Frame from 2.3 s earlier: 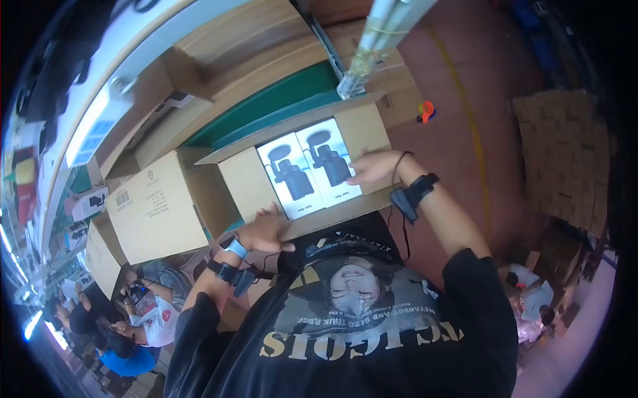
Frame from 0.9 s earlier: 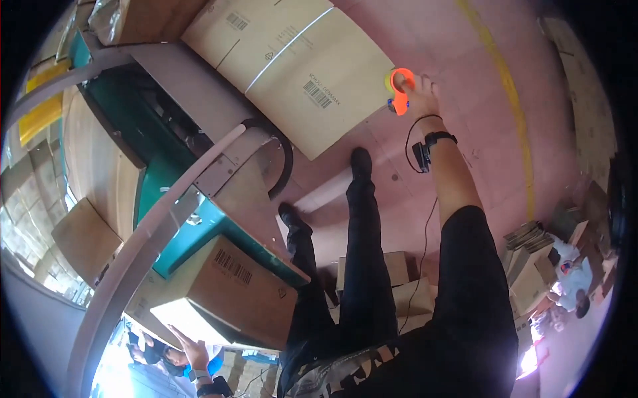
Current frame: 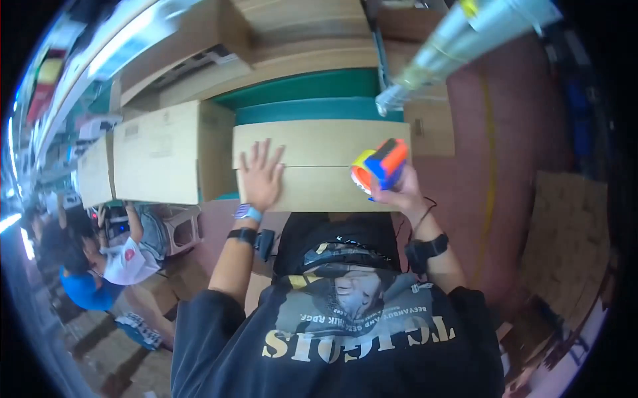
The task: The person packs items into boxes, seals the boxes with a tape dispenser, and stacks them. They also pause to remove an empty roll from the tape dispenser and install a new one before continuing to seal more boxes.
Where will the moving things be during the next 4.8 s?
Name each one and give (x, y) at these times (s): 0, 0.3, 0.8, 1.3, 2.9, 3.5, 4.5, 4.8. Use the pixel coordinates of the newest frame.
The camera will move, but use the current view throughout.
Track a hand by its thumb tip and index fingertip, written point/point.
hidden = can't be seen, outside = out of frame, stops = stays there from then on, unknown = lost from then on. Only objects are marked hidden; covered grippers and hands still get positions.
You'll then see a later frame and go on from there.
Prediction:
orange and blue tape dispenser: (379, 167) (299, 151) (303, 154) (297, 159) (264, 167) (267, 163) (361, 165) (424, 164)
cardboard carton of boxed products: (319, 166) (281, 161) (278, 160) (278, 160) (287, 162) (295, 157) (319, 161) (323, 160)
left hand: (275, 162)/(276, 143) (276, 160)/(268, 139) (258, 159)/(229, 155) (270, 153)/(284, 157) (258, 181)/(245, 151) (260, 178)/(248, 146) (289, 184)/(294, 147) (315, 186)/(319, 146)
right hand: (370, 190)/(366, 161) (300, 170)/(297, 146) (301, 177)/(298, 151) (307, 176)/(303, 157) (277, 173)/(268, 151) (283, 178)/(272, 158) (377, 180)/(363, 160) (427, 180)/(418, 160)

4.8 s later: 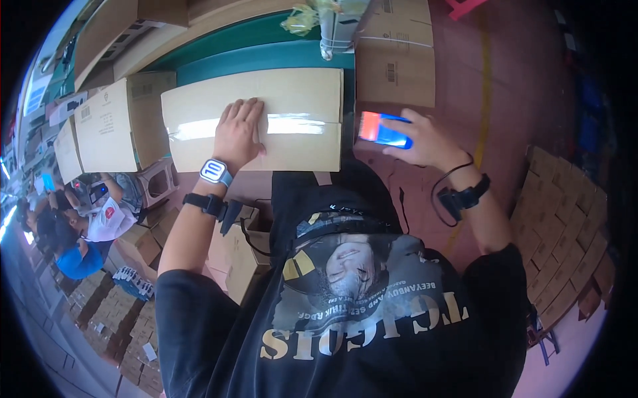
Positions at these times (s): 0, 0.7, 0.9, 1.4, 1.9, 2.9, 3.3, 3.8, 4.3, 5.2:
orange and blue tape dispenser: (385, 130) (365, 126) (349, 121) (389, 115) (360, 77) (348, 213) (333, 68) (292, 209) (380, 187) (383, 198)
cardboard carton of boxed products: (255, 121) (258, 118) (258, 115) (257, 112) (256, 118) (253, 112) (259, 115) (250, 125) (276, 150) (280, 149)
left hand: (259, 145)/(260, 102) (337, 125)/(334, 110) (337, 138)/(333, 129) (337, 168)/(345, 145) (310, 166)/(337, 138) (344, 148)/(348, 139) (260, 172)/(263, 167) (229, 111)/(210, 116) (319, 134)/(292, 105) (320, 134)/(295, 102)
right hand: (389, 151)/(379, 123) (370, 138)/(364, 119) (352, 139)/(350, 127) (392, 113)/(391, 101) (352, 68)/(355, 64) (343, 209)/(352, 196) (344, 76)/(347, 54) (296, 218)/(291, 195) (375, 197)/(385, 166) (381, 192)/(388, 175)

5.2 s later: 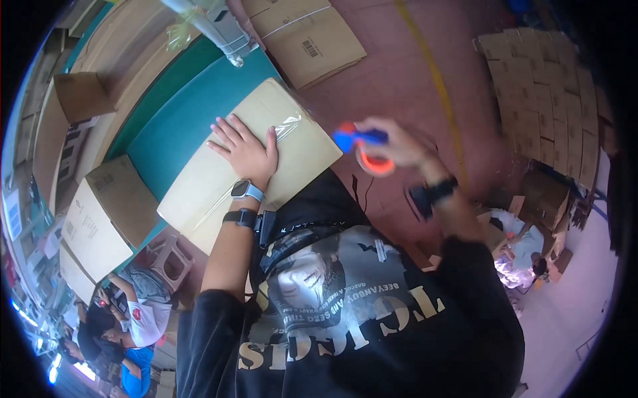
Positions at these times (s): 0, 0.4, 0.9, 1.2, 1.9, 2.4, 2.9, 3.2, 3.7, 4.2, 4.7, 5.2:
orange and blue tape dispenser: (365, 148) (362, 172) (372, 169) (377, 167) (360, 106) (235, 214) (213, 275) (213, 274) (205, 228) (242, 206) (300, 111) (400, 169)
cardboard carton of boxed products: (249, 167) (230, 159) (227, 155) (240, 165) (241, 158) (238, 156) (238, 156) (238, 156) (238, 156) (238, 156) (242, 155) (328, 165)
left hand: (273, 129)/(233, 115) (336, 148)/(336, 138) (336, 134)/(330, 125) (318, 114)/(308, 105) (188, 229)/(175, 224) (240, 228)/(220, 185) (208, 277)/(201, 256) (209, 281)/(203, 263) (199, 231)/(192, 210) (230, 215)/(224, 193) (192, 216)/(188, 213) (249, 183)/(234, 177)
right hand: (359, 143)/(356, 125) (364, 178)/(366, 157) (357, 198)/(357, 187) (382, 164)/(377, 158) (356, 117)/(348, 102) (241, 228)/(248, 193) (184, 173)/(160, 188) (214, 131)/(199, 115) (327, 208)/(333, 192) (242, 215)/(248, 182) (301, 122)/(299, 112) (400, 177)/(396, 167)

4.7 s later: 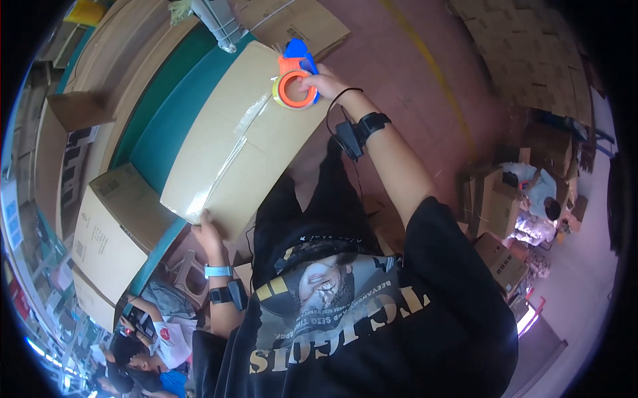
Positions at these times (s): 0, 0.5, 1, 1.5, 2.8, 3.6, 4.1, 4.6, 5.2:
orange and blue tape dispenser: (295, 77) (404, 120) (413, 163) (371, 140) (211, 245) (195, 217) (186, 219) (153, 125) (178, 121)
cardboard carton of boxed products: (244, 137) (326, 132) (368, 141) (340, 119) stops
cardboard carton of boxed products: (120, 227) (120, 227) (120, 227) (120, 227) (120, 227) (120, 227) (117, 233) (126, 219) (130, 196)
left hand: (203, 211)/(199, 212) (257, 154)/(240, 153) (353, 119)/(340, 104) (379, 138)/(369, 131) (219, 263)/(181, 244) (162, 280)/(158, 278) (129, 267)/(128, 268) (104, 252)/(109, 254) (130, 246)/(123, 248)
right hand: (298, 85)/(294, 79) (406, 127)/(400, 120) (412, 165)/(411, 162) (374, 144)/(372, 146) (227, 256)/(203, 216) (196, 220)/(179, 209) (187, 226)/(185, 206) (153, 134)/(163, 121) (172, 128)/(190, 114)

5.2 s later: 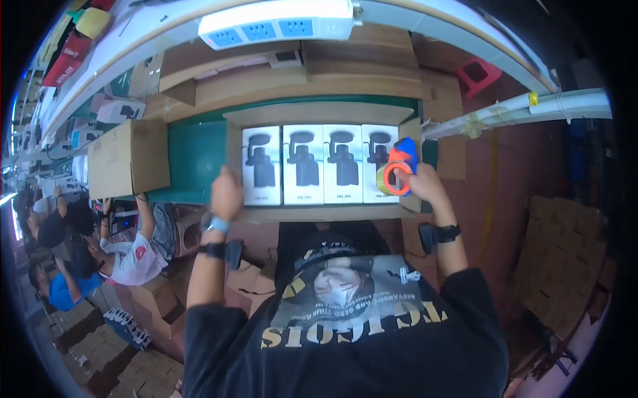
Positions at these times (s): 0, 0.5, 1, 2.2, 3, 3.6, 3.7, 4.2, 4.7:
orange and blue tape dispenser: (398, 168) (349, 157) (368, 137) (372, 123) (323, 168) (325, 172) (323, 173) (308, 171) (313, 168)
left hand: (241, 179)/(229, 171) (283, 223)/(280, 203) (291, 185)/(276, 159) (261, 156)/(242, 164) (264, 158)/(248, 155) (294, 163)/(307, 170) (295, 163)/(307, 170) (250, 172)/(253, 174) (264, 171)/(255, 163)
right hand: (396, 169)/(404, 172) (351, 162)/(349, 153) (367, 141)/(361, 127) (370, 125)/(367, 116) (328, 174)/(325, 157) (332, 178)/(329, 160) (332, 178)/(328, 159) (323, 177)/(317, 159) (319, 176)/(318, 156)

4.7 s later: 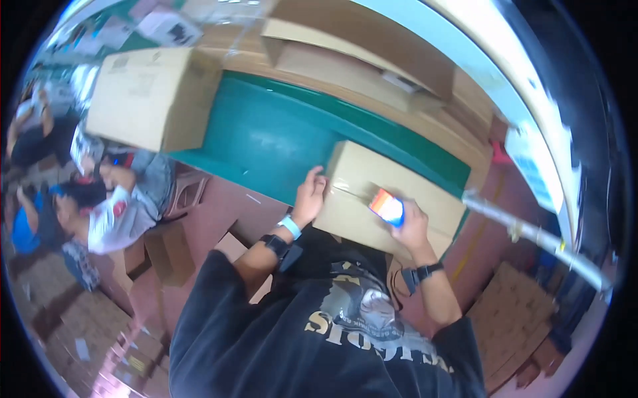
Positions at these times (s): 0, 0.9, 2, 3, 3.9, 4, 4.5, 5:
orange and blue tape dispenser: (387, 207) (459, 242) (443, 235) (443, 251) (440, 260) (460, 234) (440, 207) (446, 260)
cardboard carton of boxed products: (389, 201) (408, 210) (404, 208) (402, 208) (394, 199) (400, 205) (388, 211) (389, 223)
left hand: (327, 182)/(317, 166) (412, 231)/(431, 204) (415, 235)/(421, 228) (412, 250)/(441, 234) (430, 246)/(434, 242) (426, 252)/(429, 250) (327, 193)/(327, 195) (418, 216)/(413, 192)
right hand: (390, 217)/(398, 200) (458, 252)/(460, 240) (442, 239)/(446, 231) (444, 251)/(448, 244) (441, 262)/(445, 254) (460, 238)/(461, 228) (446, 209)/(442, 201) (447, 263)/(459, 246)

